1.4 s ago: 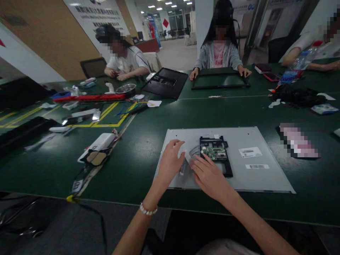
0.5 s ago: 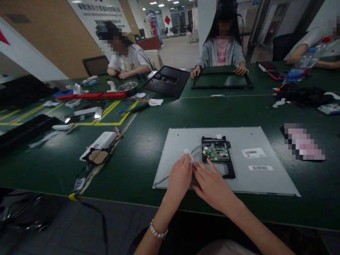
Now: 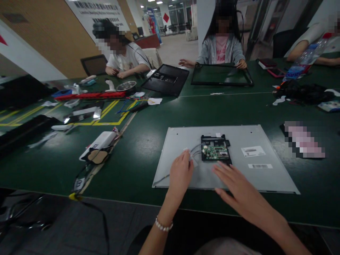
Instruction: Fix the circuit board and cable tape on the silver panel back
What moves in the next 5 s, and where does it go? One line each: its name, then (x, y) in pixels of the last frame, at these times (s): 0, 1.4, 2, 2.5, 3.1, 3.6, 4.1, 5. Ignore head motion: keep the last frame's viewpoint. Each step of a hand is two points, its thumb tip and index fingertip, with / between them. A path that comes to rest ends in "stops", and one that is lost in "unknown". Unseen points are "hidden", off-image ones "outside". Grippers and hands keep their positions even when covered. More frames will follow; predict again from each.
silver display panel: (222, 157) (222, 157) (222, 157) (222, 157) (222, 157) (222, 157) (217, 158) (196, 153)
left hand: (190, 161)/(190, 151) (193, 159)/(189, 144) (192, 158)/(193, 153) (191, 159)/(192, 154) (192, 161)/(192, 154) (187, 159)/(188, 150) (183, 159)/(183, 151) (178, 162)/(181, 157)
right hand: (219, 189)/(212, 170) (270, 165)/(267, 155) (272, 165)/(268, 156) (271, 165)/(267, 156) (275, 165)/(270, 156) (277, 162)/(271, 156) (257, 174)/(257, 158) (224, 171)/(228, 154)

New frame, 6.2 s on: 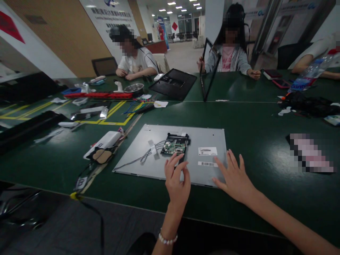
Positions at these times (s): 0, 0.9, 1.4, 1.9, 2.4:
silver display panel: (177, 153) (166, 150) stops
green circuit board in black bracket with cable: (175, 147) (175, 147) (166, 143) (160, 132) (159, 131)
left hand: (184, 168)/(189, 164) (186, 166)/(191, 161) (173, 152)/(171, 143) (167, 138)/(166, 132) (165, 131)/(164, 127)
right hand: (213, 179)/(215, 159) (198, 171)/(201, 154) stops

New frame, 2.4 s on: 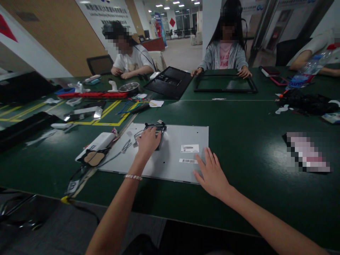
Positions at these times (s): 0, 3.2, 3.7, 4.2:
silver display panel: (160, 151) (163, 153) (168, 158) (184, 164)
left hand: (160, 132)/(158, 128) (132, 132)/(127, 132) (132, 137)/(132, 137) (137, 142)/(139, 141)
right hand: (195, 172)/(196, 156) (196, 175)/(198, 158) (212, 168)/(207, 158) (240, 161)/(235, 151)

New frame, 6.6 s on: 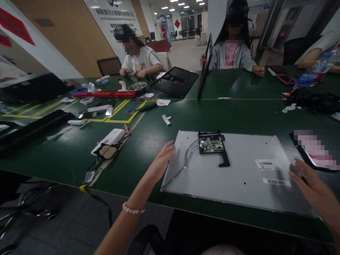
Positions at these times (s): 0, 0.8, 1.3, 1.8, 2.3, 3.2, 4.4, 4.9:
green circuit board in black bracket with cable: (212, 145) (216, 144) (223, 150) (224, 150) (224, 150) (226, 154) stops
left hand: (175, 152)/(173, 142) (207, 154)/(206, 127) (213, 160)/(215, 134) (200, 158)/(196, 132) (205, 161)/(204, 135) (216, 166)/(218, 136) (167, 119)/(168, 119) (170, 114)/(170, 116)
right hand: (293, 176)/(297, 161) (282, 178)/(285, 161) (279, 175)/(279, 160) (279, 174)/(278, 159) (277, 171)/(274, 158) (276, 171)/(274, 157) (244, 157)/(244, 146) (245, 156)/(243, 145)

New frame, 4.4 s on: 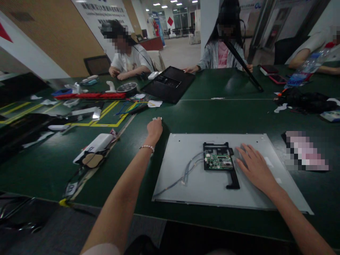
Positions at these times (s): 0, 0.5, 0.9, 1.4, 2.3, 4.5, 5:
white tape strip: (158, 119) (158, 121) (159, 122) (159, 124) (180, 141) (182, 144) (182, 144)
left hand: (158, 123)/(159, 123) (161, 117)/(161, 119) (164, 119)/(163, 121) (164, 130)/(165, 131) (190, 153)/(190, 155) unknown
right hand: (238, 161)/(237, 149) (238, 160)/(236, 149) (238, 160)/(236, 149) (239, 161)/(237, 150) (240, 162)/(237, 150) (224, 145)/(219, 145) (223, 145)/(218, 143)

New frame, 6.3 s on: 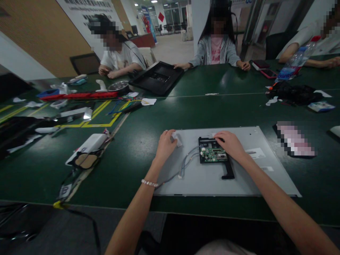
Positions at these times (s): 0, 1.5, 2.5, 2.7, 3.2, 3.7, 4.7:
white tape strip: (177, 139) (179, 139) (187, 158) (187, 159) (186, 156) (187, 156) (187, 159)
left hand: (175, 140)/(177, 132) (174, 140)/(177, 132) (183, 156)/(185, 146) (180, 156)/(183, 151) (186, 167)/(192, 159) stops
right hand: (217, 138)/(212, 139) (219, 139)/(214, 137) (205, 163)/(195, 159) (198, 170)/(191, 168) (195, 171)/(192, 173) (196, 168)/(193, 170) (195, 172)/(191, 171)

